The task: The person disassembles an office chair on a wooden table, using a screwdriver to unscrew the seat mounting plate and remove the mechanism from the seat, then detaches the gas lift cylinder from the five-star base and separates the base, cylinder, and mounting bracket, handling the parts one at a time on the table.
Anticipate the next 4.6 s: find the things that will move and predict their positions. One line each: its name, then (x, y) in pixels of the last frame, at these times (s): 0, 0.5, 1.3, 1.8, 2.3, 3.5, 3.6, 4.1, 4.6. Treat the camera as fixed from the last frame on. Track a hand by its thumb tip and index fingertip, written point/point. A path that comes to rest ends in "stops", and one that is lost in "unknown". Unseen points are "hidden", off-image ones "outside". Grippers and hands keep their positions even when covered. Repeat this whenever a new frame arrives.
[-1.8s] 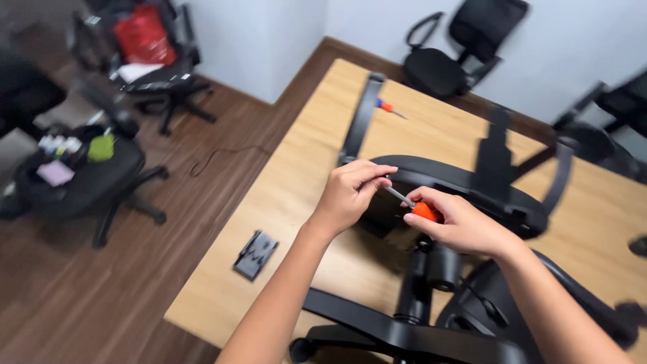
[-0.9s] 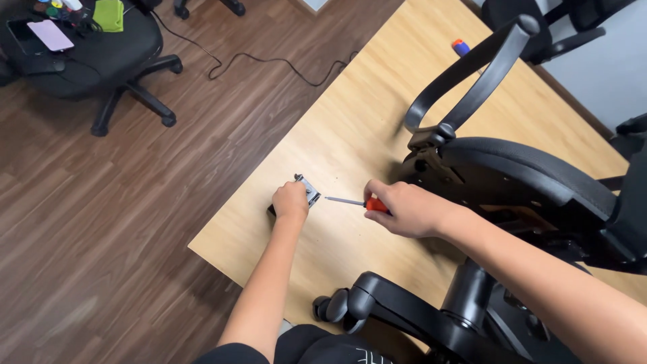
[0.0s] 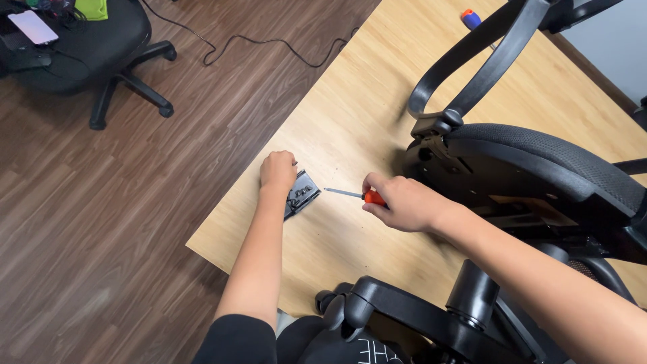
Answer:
orange and blue screwdriver: (371, 197) (369, 201) (440, 217) (643, 233) outside outside outside outside outside
black chair seat with armrests: (521, 185) (521, 185) (521, 185) (521, 185) (468, 160) (474, 151) (480, 152) (492, 149) (511, 141)
five-star chair base with cylinder and mounting bracket: (473, 293) (473, 293) (473, 293) (473, 293) (437, 266) stops
left hand: (296, 167)/(293, 162) (310, 177)/(310, 170) (310, 176)/(315, 177) (544, 187)/(522, 181) (567, 202)/(612, 165) (568, 146)/(590, 110) (573, 143)/(598, 105) (564, 149)/(623, 98) (565, 133)/(621, 80)
right hand: (366, 208)/(369, 192) (365, 212)/(368, 196) (434, 227)/(434, 211) (617, 245)/(615, 227) outside (635, 175)/(640, 195) (638, 178)/(642, 197) (646, 174)/outside (639, 175)/(643, 194)

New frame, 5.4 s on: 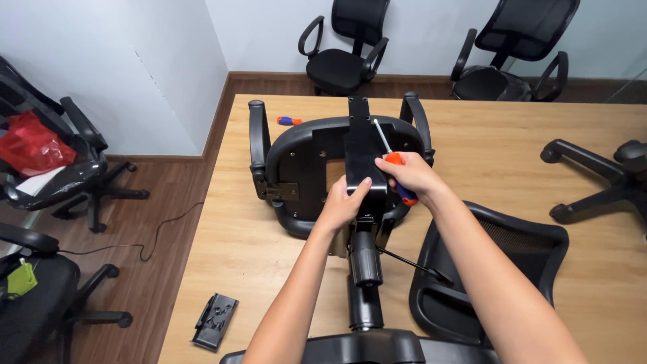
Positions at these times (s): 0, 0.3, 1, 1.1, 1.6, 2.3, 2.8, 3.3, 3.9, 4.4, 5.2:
orange and blue screwdriver: (393, 160) (425, 203) (406, 324) (409, 332) outside (422, 329) (414, 347) (426, 362) outside outside outside
five-star chair base with cylinder and mounting bracket: (365, 298) (360, 310) (362, 327) (361, 330) (368, 344) outside outside outside outside outside outside
left hand: (369, 180)/(368, 176) (367, 182)/(367, 179) (364, 241)/(351, 228) (362, 242)/(347, 226) (366, 254)/(354, 260) outside/(413, 342) (381, 344)/(368, 335) outside/(340, 356) outside outside outside
right hand: (376, 161)/(380, 170) (409, 200)/(405, 207) (407, 318)/(387, 318) (405, 316)/(385, 318) (402, 332)/(388, 334) (409, 354)/(413, 329) outside/(421, 347) outside/(442, 363) outside outside outside

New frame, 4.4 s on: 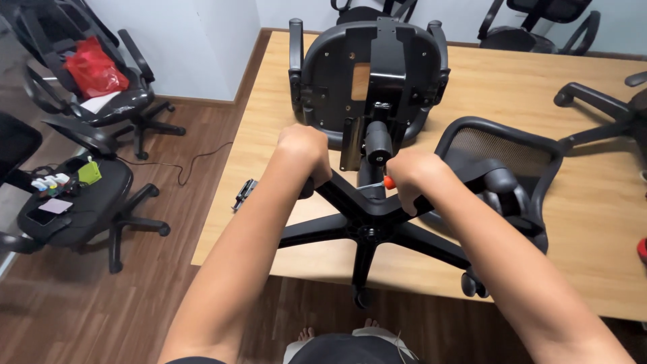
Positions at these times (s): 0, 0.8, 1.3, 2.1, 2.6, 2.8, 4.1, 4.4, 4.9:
orange and blue screwdriver: (389, 183) (370, 256) (371, 187) (363, 224) (365, 227) (365, 224) (373, 225) stops
five-star chair base with cylinder and mounting bracket: (371, 210) (354, 286) (349, 244) (346, 233) (358, 243) (357, 241) (357, 238) stops
left hand: (302, 181)/(305, 173) (296, 207)/(294, 202) (289, 207)/(292, 200) (323, 195)/(329, 182) (376, 177)/(361, 184) (378, 182)/(361, 183) (382, 178)/(371, 192) stops
right hand: (422, 208)/(408, 188) (398, 242)/(384, 221) (371, 202)/(375, 193) (357, 223)/(358, 213) (359, 229)/(367, 215) (359, 227)/(368, 213) (376, 228)/(366, 228) stops

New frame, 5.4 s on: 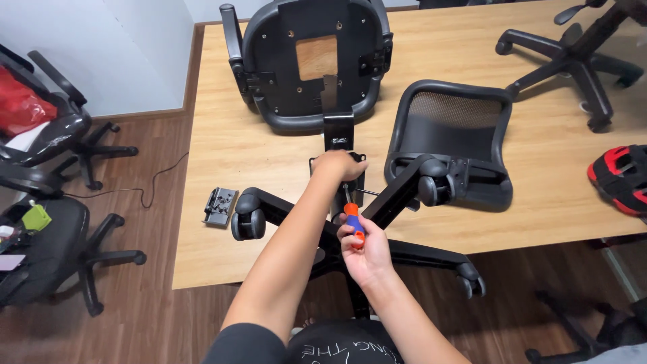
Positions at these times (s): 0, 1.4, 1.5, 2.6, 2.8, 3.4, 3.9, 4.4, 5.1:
orange and blue screwdriver: (352, 213) (351, 217) (351, 217) (351, 222) (349, 225) (350, 210) (349, 195) (345, 213) (352, 233)
five-star chair base with cylinder and mounting bracket: (339, 227) (338, 237) (337, 237) (341, 240) (338, 240) (342, 235) (339, 235) (338, 234) (340, 244)
left hand: (370, 162)/(345, 162) (425, 193)/(425, 179) (428, 193)/(426, 180) (371, 193)/(383, 184) (343, 202)/(356, 184) (346, 194)/(333, 163) (347, 189)/(335, 173) (344, 177)/(335, 170) (355, 209)/(342, 189)
right hand: (360, 215)/(348, 213) (355, 215)/(349, 219) (352, 220)/(348, 222) (348, 238)/(351, 226) (346, 238)/(349, 229) (346, 220)/(352, 207) (340, 200)/(351, 180) (349, 231)/(348, 213) (350, 247)/(361, 231)

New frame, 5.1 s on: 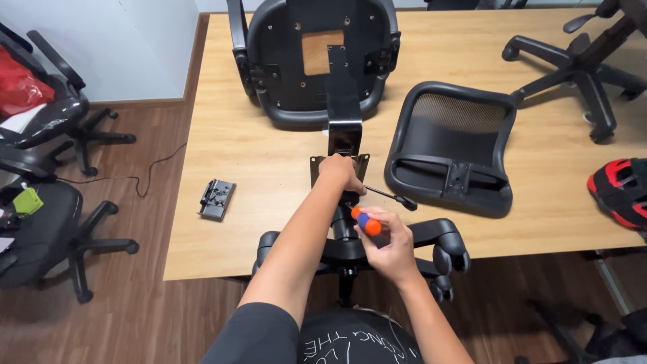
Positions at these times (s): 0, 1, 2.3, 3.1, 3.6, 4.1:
orange and blue screwdriver: (361, 215) (350, 254) (356, 280) (356, 276) (357, 243) (358, 194)
five-star chair base with cylinder and mounting bracket: (345, 231) (344, 241) (346, 256) (345, 250) (345, 224) (344, 199)
left hand: (363, 196)/(350, 176) (360, 205)/(351, 178) (364, 224)/(353, 202) (346, 177)/(335, 176) (342, 142)/(333, 147) (344, 106)/(335, 117)
right hand: (358, 229)/(370, 214) (340, 267)/(343, 254) (352, 284)/(348, 286) (352, 281)/(352, 284) (354, 247)/(351, 255) (357, 199)/(354, 212)

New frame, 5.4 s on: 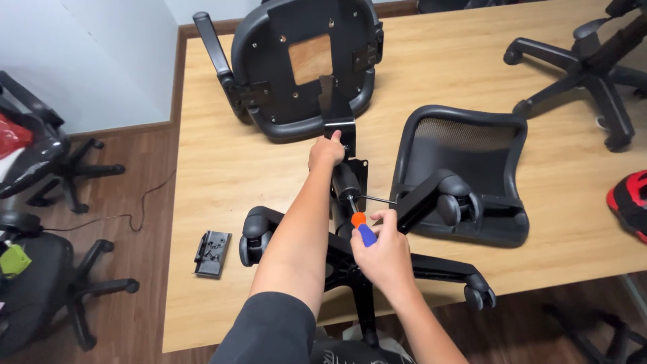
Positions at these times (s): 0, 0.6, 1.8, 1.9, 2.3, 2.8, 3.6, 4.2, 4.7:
orange and blue screwdriver: (359, 220) (357, 224) (360, 216) (362, 215) (362, 219) (362, 224) (363, 233) stops
five-star chair base with cylinder and mounting bracket: (345, 233) (347, 234) (353, 242) (352, 242) (350, 247) (351, 251) (355, 253) stops
left hand: (338, 130)/(327, 140) (339, 128)/(326, 141) (364, 214)/(367, 195) (365, 221)/(369, 206) (364, 235)/(369, 212) (361, 218)/(359, 212) (364, 227)/(361, 216) (365, 224)/(364, 212) (360, 217)/(361, 214)
right hand: (355, 231)/(375, 218) (352, 244)/(364, 233) (372, 238)/(363, 225) (369, 239)/(362, 229) (360, 243)/(362, 232) (356, 245)/(365, 224) (367, 249)/(367, 232) (370, 249)/(366, 232) (365, 247)/(379, 230)

